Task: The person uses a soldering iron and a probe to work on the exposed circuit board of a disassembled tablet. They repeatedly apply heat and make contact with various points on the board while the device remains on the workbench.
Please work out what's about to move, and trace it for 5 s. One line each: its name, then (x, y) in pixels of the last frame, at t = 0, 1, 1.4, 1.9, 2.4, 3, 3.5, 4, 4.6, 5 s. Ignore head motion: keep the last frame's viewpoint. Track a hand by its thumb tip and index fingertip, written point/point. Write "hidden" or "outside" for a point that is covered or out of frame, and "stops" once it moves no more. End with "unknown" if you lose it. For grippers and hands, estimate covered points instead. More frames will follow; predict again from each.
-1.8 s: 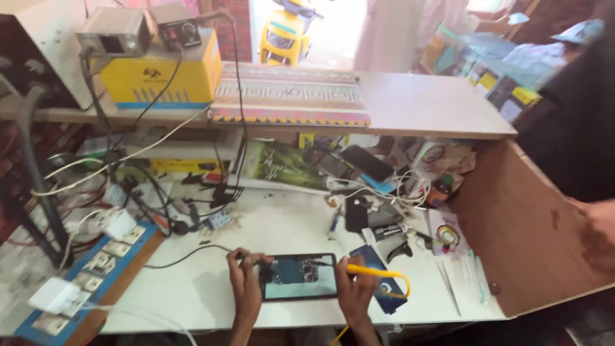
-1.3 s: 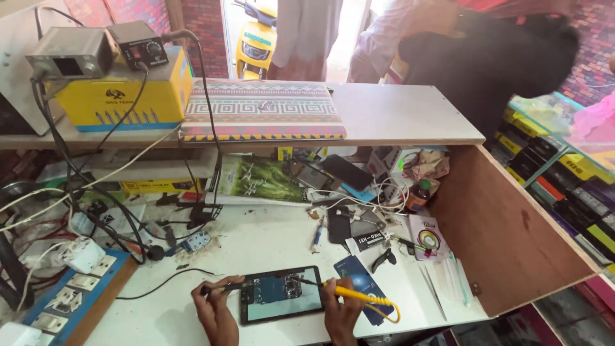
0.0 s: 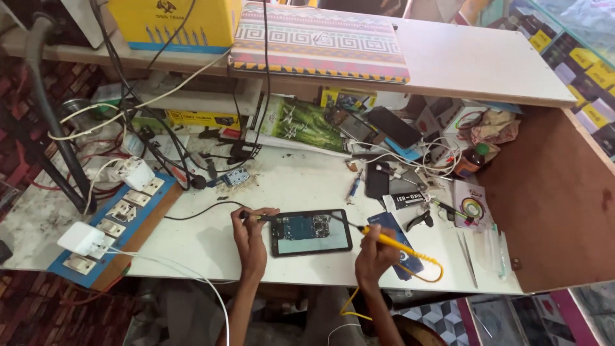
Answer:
yellow soldering iron: (381, 237) (379, 237) (379, 236) (381, 236) (381, 234) (465, 250) (393, 231) (392, 234) (385, 231) (383, 231)
black and green screwdriver probe: (259, 217) (274, 251) (274, 239) (267, 212) (265, 213) (269, 214) (267, 215) (263, 216) stops
left hand: (255, 215)/(255, 211) (273, 252)/(277, 248) (272, 241)/(278, 238) (270, 210)/(275, 210) (268, 211)/(271, 213) (270, 212)/(276, 213) (269, 211)/(274, 208) (268, 215)/(273, 216) stops
right hand: (376, 225)/(369, 233) (372, 225)/(365, 231) (373, 224)/(367, 230) (373, 223)/(368, 231) (375, 221)/(370, 229) (464, 243)/(463, 235) (387, 227)/(385, 223) (386, 226)/(376, 232) (378, 223)/(372, 229) (375, 222)/(367, 226)

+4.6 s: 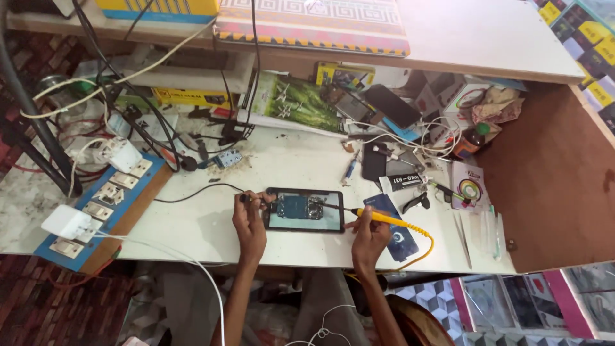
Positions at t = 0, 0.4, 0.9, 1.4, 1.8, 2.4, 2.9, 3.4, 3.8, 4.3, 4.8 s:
yellow soldering iron: (375, 215) (372, 215) (369, 192) (348, 150) (343, 151) (352, 166) (351, 176) (354, 187) (361, 201) (374, 208) (378, 217)
left hand: (256, 198)/(261, 200) (256, 199)/(260, 200) (256, 198)/(261, 200) (255, 194)/(261, 192) (258, 196)/(263, 195) (259, 191)/(267, 192) (244, 190)/(253, 188) (250, 195)/(259, 194) (255, 199)/(264, 198) stops
right hand: (368, 207)/(362, 213) (365, 206)/(357, 210) (359, 187)/(357, 195) (335, 158)/(338, 161) (325, 159)/(331, 155) (334, 171)/(337, 173) (335, 178)/(339, 182) (336, 186)/(338, 191) (345, 196)/(347, 200) (366, 201)/(360, 203) (375, 208)/(366, 213)

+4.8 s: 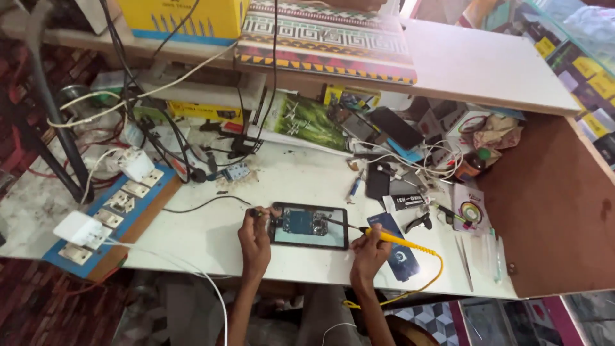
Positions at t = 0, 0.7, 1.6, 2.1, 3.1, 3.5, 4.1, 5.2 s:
yellow soldering iron: (382, 235) (382, 234) (386, 236) (385, 235) (385, 237) (386, 237) (386, 237) (424, 245)
left hand: (263, 215)/(269, 216) (265, 202)/(268, 201) (262, 212)/(272, 214) (262, 212)/(271, 213) (267, 213)/(273, 215) (268, 208)/(273, 210) (250, 210)/(257, 207) (244, 210)/(236, 201)
right hand: (379, 226)/(371, 232) (380, 217)/(372, 222) (381, 224)/(372, 226) (382, 224)/(372, 228) (382, 224)/(372, 227) (383, 222)/(373, 226) (382, 225)/(371, 231) (423, 233)/(410, 228)

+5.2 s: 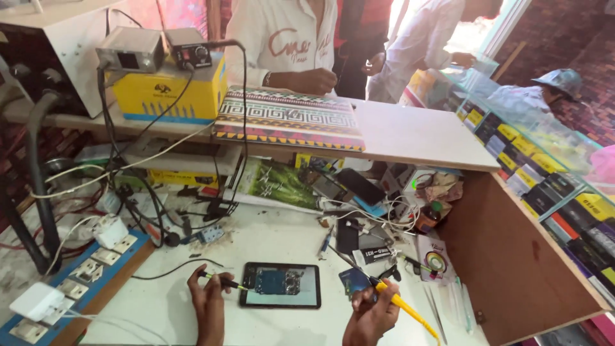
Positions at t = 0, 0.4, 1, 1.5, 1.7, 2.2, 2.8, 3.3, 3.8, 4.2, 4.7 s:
yellow soldering iron: (392, 297) (360, 289) (358, 299) (359, 298) (359, 299) (358, 300) (353, 298) (354, 302) (356, 304) (356, 310) (348, 307)
black and green screwdriver probe: (223, 281) (223, 277) (225, 281) (225, 277) (230, 273) (233, 273) (236, 271) (234, 275) (264, 256) (262, 270) (262, 268)
left hand: (215, 273)/(208, 264) (215, 270)/(206, 262) (221, 275)/(212, 265) (219, 270)/(210, 261) (222, 267)/(215, 258) (227, 271)/(223, 260) (231, 268)/(227, 262) (228, 271)/(222, 270) (258, 247)/(254, 245) (253, 264)/(251, 263) (253, 260)/(251, 260)
right hand: (390, 285)/(378, 281) (355, 278)/(344, 288) (354, 288)/(343, 299) (353, 286)/(345, 299) (355, 287)/(345, 296) (351, 288)/(345, 298) (342, 286)/(340, 292) (344, 289)/(341, 295) (346, 292)/(342, 297) (346, 299)/(344, 309) (337, 296)/(335, 305)

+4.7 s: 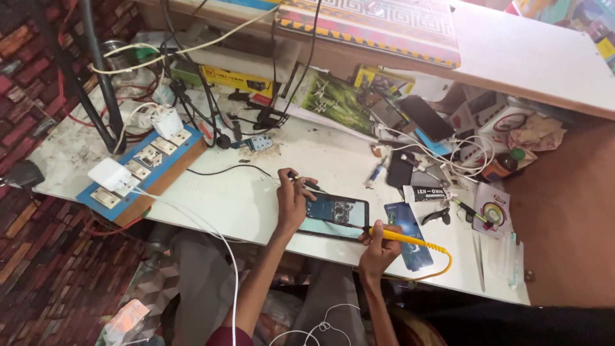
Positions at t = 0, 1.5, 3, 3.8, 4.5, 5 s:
yellow soldering iron: (389, 235) (399, 246) (424, 229) outside (428, 229) (418, 232)
black and green screwdriver probe: (307, 183) (287, 193) (283, 197) (293, 184) (281, 191) (284, 191)
left hand: (300, 173)/(297, 173) (277, 186)/(276, 184) (273, 186)/(272, 185) (283, 180)/(286, 181) (268, 183)/(273, 186) (274, 184)/(282, 186)
right hand: (379, 222)/(376, 230) (391, 231)/(389, 234) (419, 214)/(411, 213) outside (426, 220)/(418, 218) (415, 219)/(405, 223)

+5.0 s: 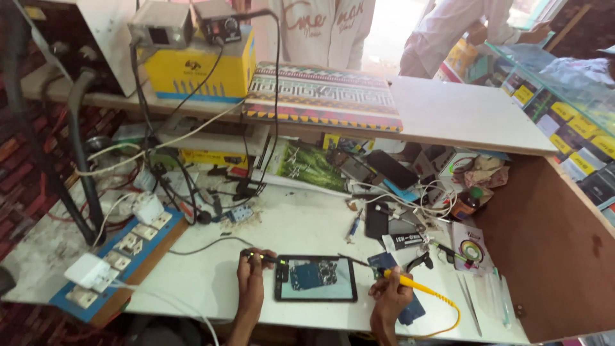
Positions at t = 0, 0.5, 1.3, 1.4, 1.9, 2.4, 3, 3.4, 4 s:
yellow soldering iron: (404, 280) (400, 284) (395, 284) (394, 285) (392, 287) (392, 287) (391, 285) stops
right hand: (398, 267)/(390, 272) (393, 271)/(389, 282) (385, 273)/(382, 282) (385, 273)/(382, 283) (381, 274)/(378, 284) (379, 275)/(376, 285) (379, 273)/(375, 282) (379, 273)/(377, 282) (388, 269)/(380, 277)

